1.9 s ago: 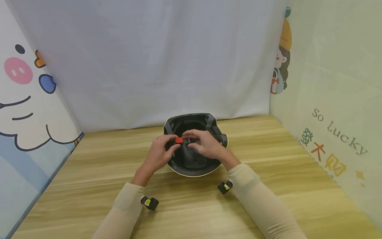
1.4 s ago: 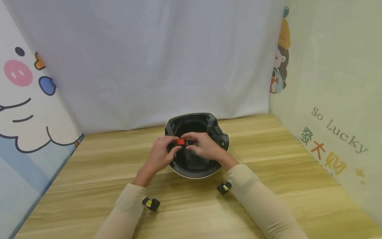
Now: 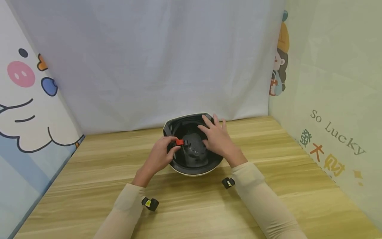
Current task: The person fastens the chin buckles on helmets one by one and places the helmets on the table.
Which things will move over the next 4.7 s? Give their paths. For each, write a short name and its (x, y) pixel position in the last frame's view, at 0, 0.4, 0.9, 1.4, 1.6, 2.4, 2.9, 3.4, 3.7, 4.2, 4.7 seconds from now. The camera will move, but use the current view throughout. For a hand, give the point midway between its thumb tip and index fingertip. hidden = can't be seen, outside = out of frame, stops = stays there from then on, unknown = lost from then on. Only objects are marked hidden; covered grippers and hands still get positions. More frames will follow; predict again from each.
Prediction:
cream helmet with red buckle: (193, 145) (194, 145) (193, 145) (192, 144) (190, 144) (187, 142) (187, 142) (186, 141) (186, 140) (189, 139) (191, 138)
left hand: (178, 142) (177, 141) (170, 133) (170, 132) (168, 131) (163, 126) (163, 126) (162, 129) (166, 132) (169, 134) (170, 134)
right hand: (197, 133) (199, 132) (200, 133) (199, 134) (198, 136) (197, 140) (195, 143) stops

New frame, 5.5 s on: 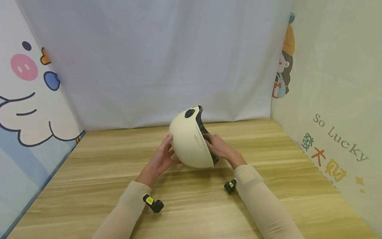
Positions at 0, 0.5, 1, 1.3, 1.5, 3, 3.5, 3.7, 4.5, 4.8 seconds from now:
cream helmet with red buckle: (193, 138) (190, 140) (190, 140) (189, 142) (189, 142) (184, 139) (185, 138) (184, 139) (180, 137) (180, 137)
left hand: (171, 133) (169, 131) (168, 131) (169, 131) (168, 131) (165, 136) (168, 135) (168, 134) (163, 133) (163, 134)
right hand: (199, 136) (197, 132) (200, 117) (190, 109) (187, 112) (191, 113) (194, 112) (194, 112) stops

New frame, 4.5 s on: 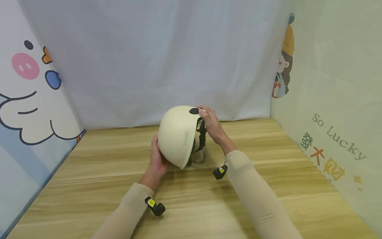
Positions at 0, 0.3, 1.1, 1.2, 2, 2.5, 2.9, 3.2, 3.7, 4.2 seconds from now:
cream helmet with red buckle: (181, 136) (181, 136) (185, 137) (186, 138) (191, 140) (192, 140) (194, 140) (196, 142) (198, 144) (198, 146)
left hand: (163, 132) (163, 133) (164, 132) (165, 132) (166, 134) (167, 133) (170, 134) (174, 136) (176, 139) (177, 139)
right hand: (196, 110) (197, 110) (204, 114) (204, 114) (195, 116) (191, 119) (193, 120) (198, 123) (204, 129) (205, 133)

